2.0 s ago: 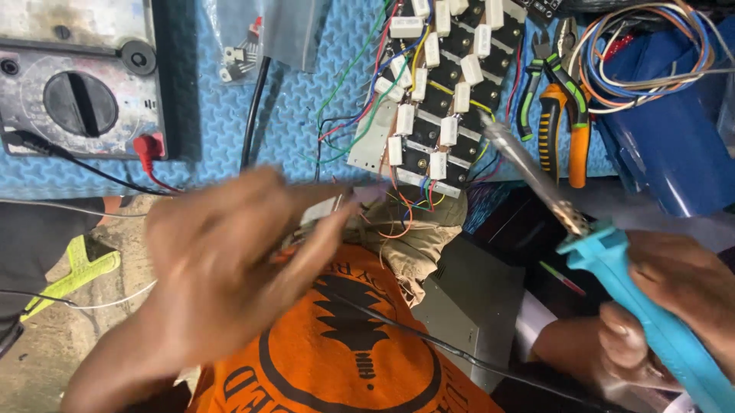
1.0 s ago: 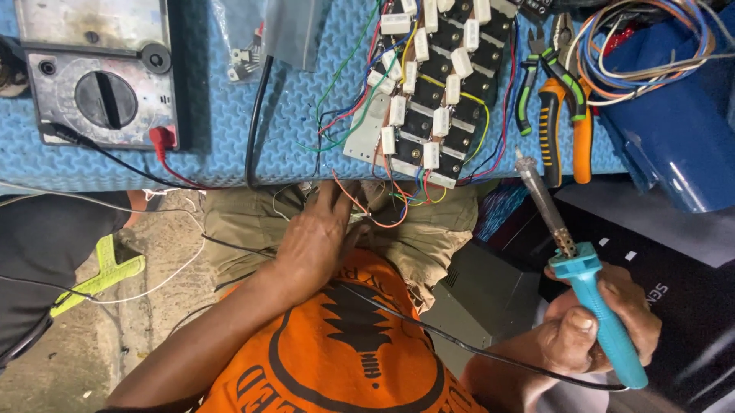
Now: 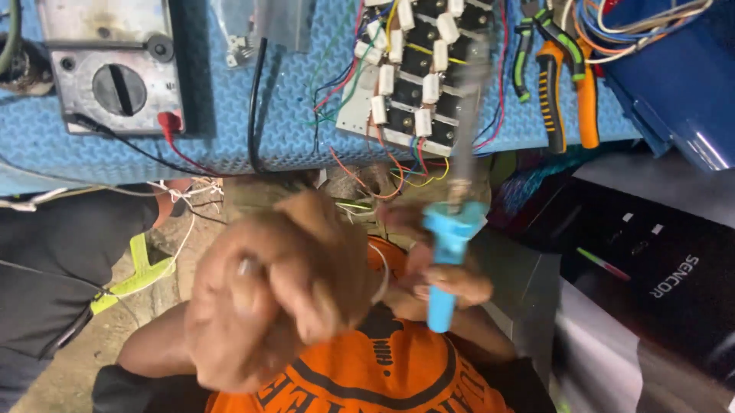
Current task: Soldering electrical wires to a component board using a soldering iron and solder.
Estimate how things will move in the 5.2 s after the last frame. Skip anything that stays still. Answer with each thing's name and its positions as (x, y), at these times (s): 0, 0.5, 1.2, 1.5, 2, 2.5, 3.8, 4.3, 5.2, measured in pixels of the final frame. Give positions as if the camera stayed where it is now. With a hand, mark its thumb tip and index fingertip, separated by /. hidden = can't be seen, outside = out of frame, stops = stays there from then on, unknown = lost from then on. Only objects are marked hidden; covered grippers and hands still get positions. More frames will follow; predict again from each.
blue-handled soldering iron: (454, 220) (569, 242) (512, 286) (428, 293) (392, 292) (441, 305) (512, 236) (517, 227) (508, 212)
white insulated wire: (382, 273) (356, 288) (394, 281) (369, 324) (349, 320) (379, 333) (437, 289) (357, 236) (371, 253)
left hand: (234, 261)/(293, 306) (27, 278)/(18, 340) (316, 237)/(348, 264) (382, 246)/(374, 277) (378, 235)/(373, 256) (417, 228)/(431, 252) (441, 285)/(430, 293) (395, 254)/(401, 260) (389, 278)/(418, 286)
right hand: (385, 284)/(390, 228) (524, 281)/(510, 274) (458, 338)/(473, 338) (400, 336)/(402, 349) (379, 337)/(365, 341) (412, 348)/(406, 329) (461, 292)/(433, 253) (468, 293)/(462, 263) (465, 285)/(433, 228)

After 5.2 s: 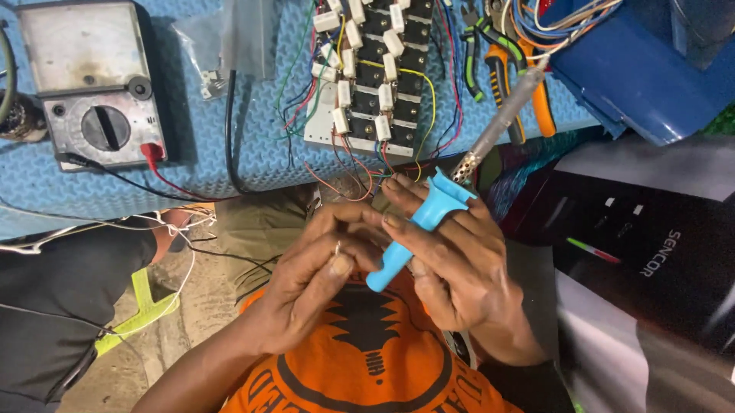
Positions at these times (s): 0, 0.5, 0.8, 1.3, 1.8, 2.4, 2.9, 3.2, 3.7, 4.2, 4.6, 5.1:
blue-handled soldering iron: (449, 193) (321, 180) (279, 150) (286, 147) (245, 157) (216, 157) (235, 144) (253, 146) (260, 134) (265, 146) (290, 162) (304, 166)
white insulated wire: (338, 248) (327, 260) (308, 229) (317, 228) (335, 237) (308, 231) (328, 222) (341, 225) (334, 219) (318, 238) (339, 250) (348, 250)
green and black wire cutters: (485, 37) (485, 37) (485, 37) (485, 37) (485, 37) (480, 43) (488, 220) (398, 295) (389, 271) (385, 244) (388, 248) (390, 246)
left hand: (345, 263)/(381, 272) (326, 275)/(358, 270) (306, 243)/(336, 217) (322, 235)/(337, 218) (328, 239)/(333, 231) (317, 235)/(322, 230) (330, 224)/(336, 217) (337, 222)/(346, 217) (342, 227)/(344, 225) (343, 231)/(352, 222) (353, 237)/(365, 227) (360, 237)/(366, 222)
right hand: (420, 264)/(386, 216) (343, 251)/(321, 221) (351, 237)/(345, 219) (315, 232)/(324, 222) (362, 226)/(360, 223) (523, 54)/(510, 14) (498, 215)/(491, 184) (392, 317)/(367, 264) (366, 281)/(356, 242) (366, 251)/(361, 234) (373, 248)/(368, 218) (381, 246)/(376, 216)

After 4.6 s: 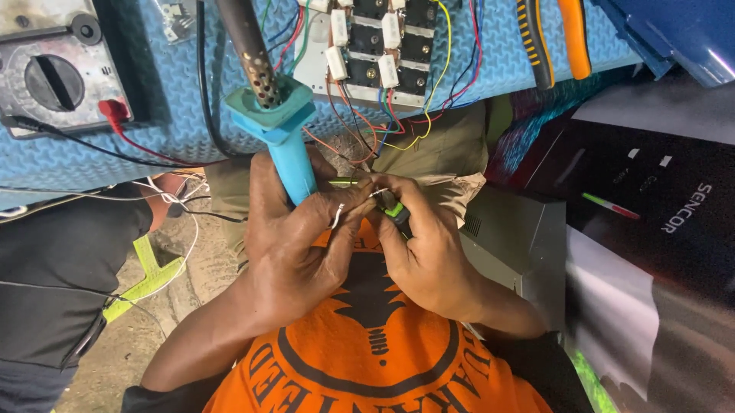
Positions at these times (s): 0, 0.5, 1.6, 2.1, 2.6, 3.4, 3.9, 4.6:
blue-handled soldering iron: (271, 111) (290, 115) (293, 125) (301, 133) (309, 137) (275, 133) (225, 88) (395, 127)
white insulated wire: (338, 216) (348, 216) (342, 226) (349, 229) (351, 235) (321, 231) (267, 208) (376, 255)
green and black wire cutters: (393, 210) (396, 207) (395, 215) (396, 214) (396, 215) (444, 228) outside outside
left hand: (353, 200)/(367, 188) (361, 200)/(368, 182) (352, 213)/(372, 196) (361, 208)/(372, 192) (364, 216)/(375, 193) (352, 221)/(362, 210) (310, 207)/(335, 196) (377, 255)/(405, 249)
right hand: (376, 211)/(370, 177) (386, 209)/(379, 174) (382, 215)/(372, 176) (389, 216)/(372, 180) (385, 213)/(373, 186) (421, 218)/(420, 194) outside (413, 188)/(404, 154)

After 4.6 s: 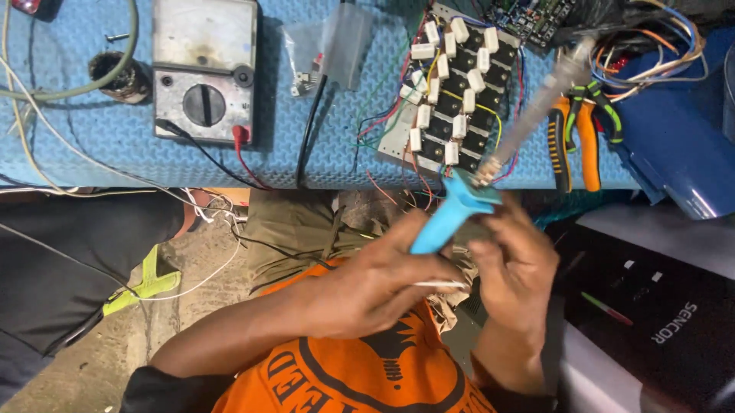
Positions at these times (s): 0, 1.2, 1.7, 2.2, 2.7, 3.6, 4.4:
blue-handled soldering iron: (471, 193) (566, 221) (560, 228) (568, 232) (532, 253) (498, 242) (501, 240)
white insulated wire: (436, 283) (286, 7) (280, 1) outside (368, 245) (413, 248) (415, 218)
thin solder wire: hidden hidden hidden hidden (432, 218) (433, 222) (430, 233)
left hand: (439, 283)/(460, 284) (293, 10)/(291, 10) (280, 1)/(282, 10) outside (381, 234)/(399, 256) (415, 254)/(429, 255) (400, 222)/(416, 243)
right hand: (469, 240)/(461, 215) (532, 259)/(519, 230) (532, 264)/(518, 235) (526, 265)/(520, 239) (456, 255)/(456, 230) (430, 246)/(434, 240) (432, 231)/(442, 221)

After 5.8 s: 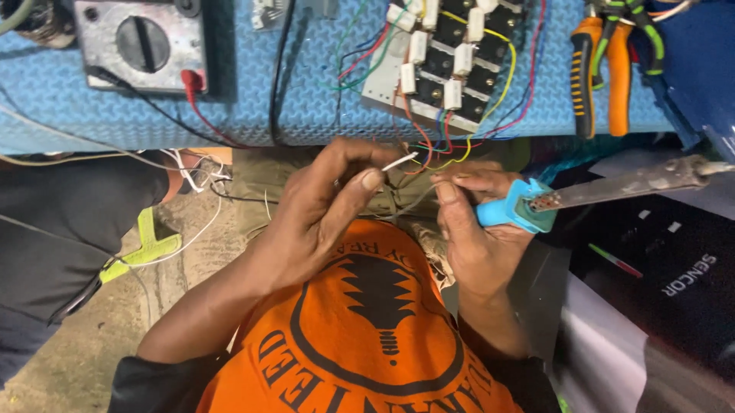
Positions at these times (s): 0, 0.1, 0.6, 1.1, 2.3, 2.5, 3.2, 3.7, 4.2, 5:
blue-handled soldering iron: (531, 206) (528, 207) (511, 212) (498, 212) (478, 211) (460, 221) (445, 218) (443, 221) stops
white insulated wire: (399, 162) (402, 170) (411, 193) (409, 206) (384, 176) stops
thin solder wire: (420, 196) (417, 196) (428, 161) (423, 174) (388, 154) stops
left hand: (372, 178)/(392, 161) (375, 184)/(388, 181) (391, 202)/(384, 220) (394, 214)/(386, 234) (365, 191)/(369, 209) (362, 184)/(370, 202) (365, 182)/(367, 199) stops
right hand: (443, 186)/(467, 185) (446, 188)/(465, 186) (433, 187)/(447, 188) (422, 185)/(435, 187) (468, 225)/(462, 183) (453, 237)/(471, 207) (444, 232)/(457, 212) (448, 239)/(460, 221) stops

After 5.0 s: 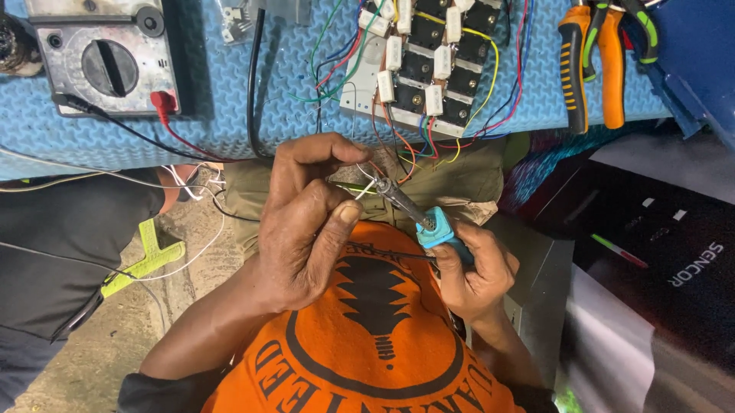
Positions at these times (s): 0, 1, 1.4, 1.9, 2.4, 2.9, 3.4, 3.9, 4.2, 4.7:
blue-handled soldering iron: (434, 228) (433, 228) (434, 228) (433, 228) (432, 228) (464, 230) (464, 226) (481, 219) (536, 203) (509, 186)
white insulated wire: (365, 190) (363, 191) (363, 191) (362, 191) (361, 192) (296, 168) outside (254, 118) (320, 166) (401, 225)
thin solder wire: (364, 171) (363, 171) (364, 172) (364, 172) (364, 174) (325, 170) hidden hidden hidden hidden
left hand: (345, 208)/(348, 220) (345, 211)/(350, 219) (347, 211)/(349, 223) (346, 210)/(349, 222) (344, 211)/(349, 222) (265, 188)/(292, 191) (149, 5)/outside (231, 46)/(245, 50) (292, 132)/(289, 141) (389, 238)/(405, 229)
right hand: (440, 247)/(454, 226) (440, 247)/(452, 224) (439, 246)/(451, 225) (439, 245)/(451, 226) (439, 245)/(451, 225) (472, 243)/(472, 220) (470, 244)/(479, 225) (486, 238)/(481, 222) (483, 225)/(508, 194) (435, 203)/(446, 186)

